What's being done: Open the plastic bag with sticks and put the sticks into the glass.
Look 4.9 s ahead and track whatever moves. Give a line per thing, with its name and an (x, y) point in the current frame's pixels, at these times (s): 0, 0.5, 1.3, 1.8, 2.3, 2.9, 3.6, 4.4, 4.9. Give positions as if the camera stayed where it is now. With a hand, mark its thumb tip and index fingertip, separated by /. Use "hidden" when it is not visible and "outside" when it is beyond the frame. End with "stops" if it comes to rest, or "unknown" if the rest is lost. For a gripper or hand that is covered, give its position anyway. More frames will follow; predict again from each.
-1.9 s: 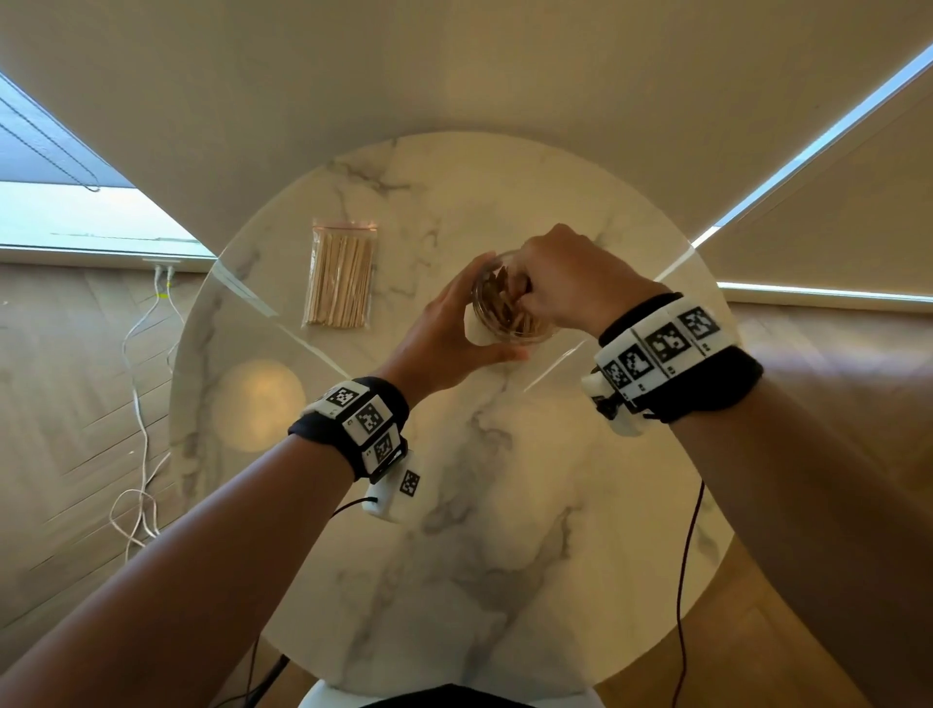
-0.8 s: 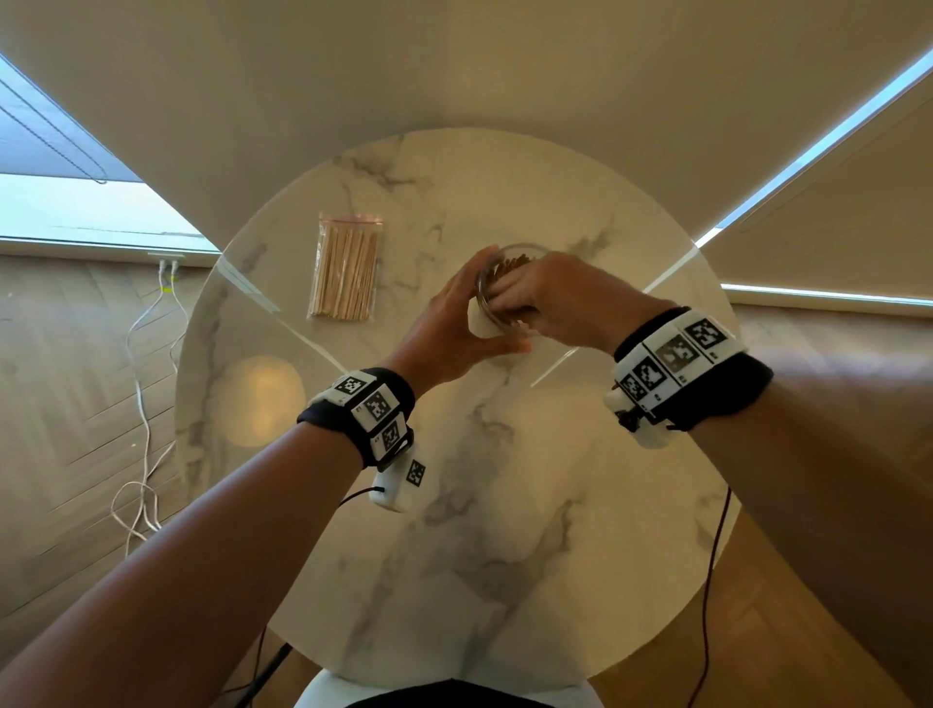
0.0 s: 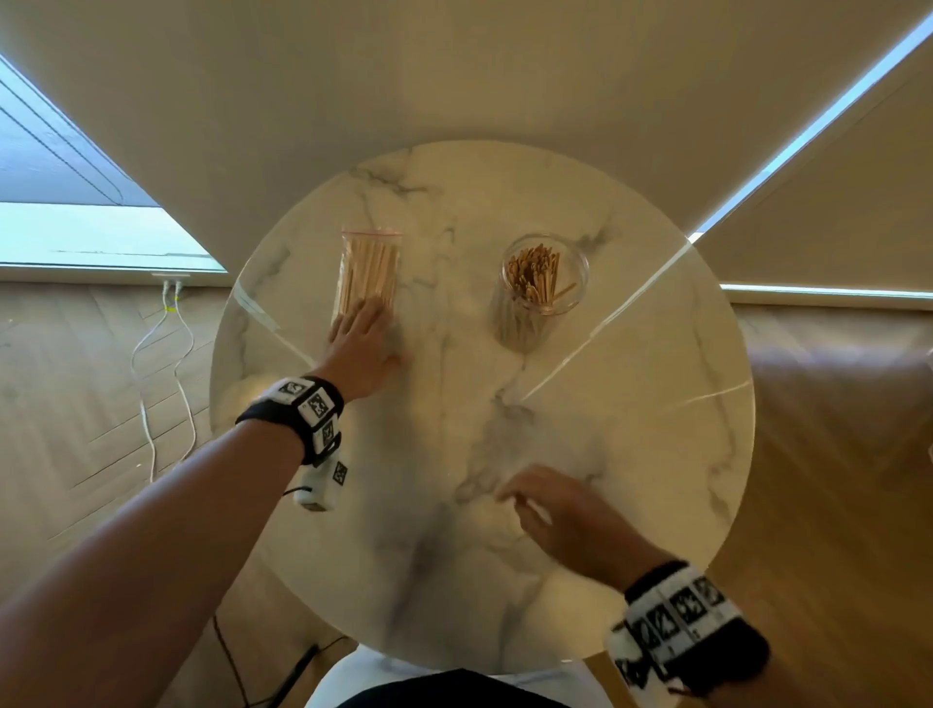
clear plastic zip bag: (366, 277) (452, 499) (582, 522) (554, 505) (527, 528) (536, 526) (535, 481) (506, 475) (509, 486)
bundle of wooden sticks: (366, 282) (448, 504) (598, 537) hidden hidden (549, 548) (550, 524) (518, 509) (525, 519)
left hand: (399, 356)/(384, 306) (442, 529)/(431, 474) (545, 484)/(531, 451) (531, 478)/(509, 468) (512, 495)/(472, 479) (534, 535)/(508, 490) (527, 492)/(506, 487) (490, 498)/(479, 475) (501, 508)/(494, 484)
right hand: (520, 503)/(498, 500) (544, 645)/(522, 648) (595, 492)/(591, 486) (558, 514)/(565, 503) (536, 511)/(538, 524) (556, 488)/(569, 498) (581, 482)/(588, 479) (551, 507)/(545, 480) (542, 504)/(545, 470)

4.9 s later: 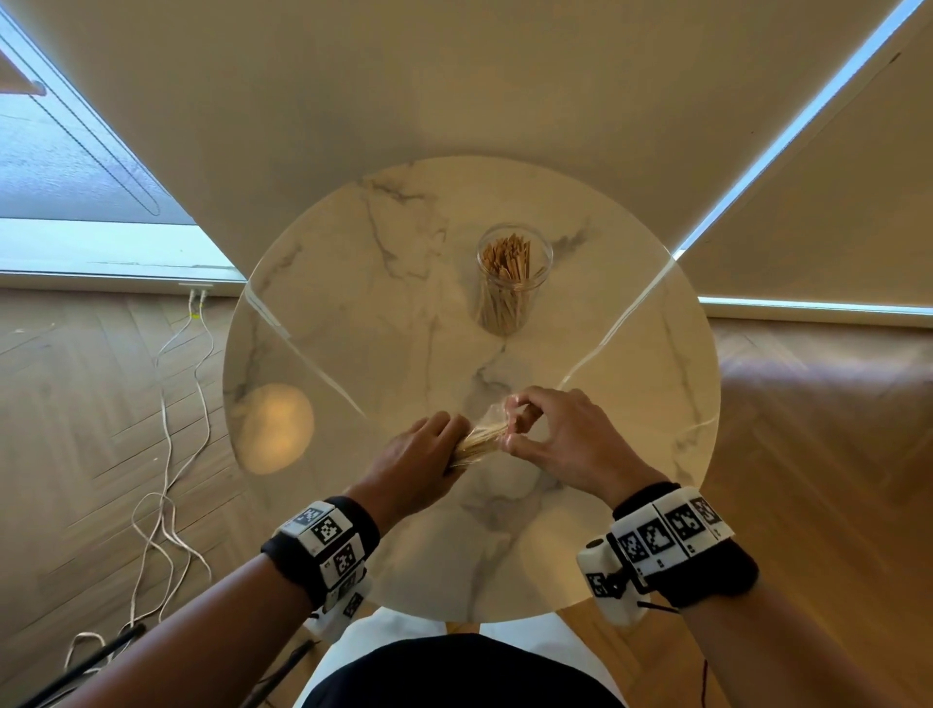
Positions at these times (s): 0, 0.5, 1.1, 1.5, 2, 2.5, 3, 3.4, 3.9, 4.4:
clear plastic zip bag: (478, 436) (486, 426) (492, 411) (502, 413) (471, 459) stops
bundle of wooden sticks: (478, 441) (494, 428) (515, 395) (546, 391) (614, 359) (580, 374) (586, 235) (520, 244) (508, 257) (506, 262)
left hand: (471, 457)/(467, 439) (492, 446)/(469, 424) (519, 433)/(514, 395) (515, 444)/(497, 423) (497, 474)/(459, 423) (550, 364)/(541, 337) (512, 312)/(473, 262) (519, 301)/(490, 229) stops
right hand: (500, 441)/(506, 418) (496, 418)/(502, 396) (491, 396)/(515, 373) (548, 354)/(536, 356) (611, 322)/(622, 336) (562, 344)/(575, 369) (573, 197)/(577, 225) (497, 260)/(507, 258) (513, 260)/(504, 241) (518, 270)/(505, 276)

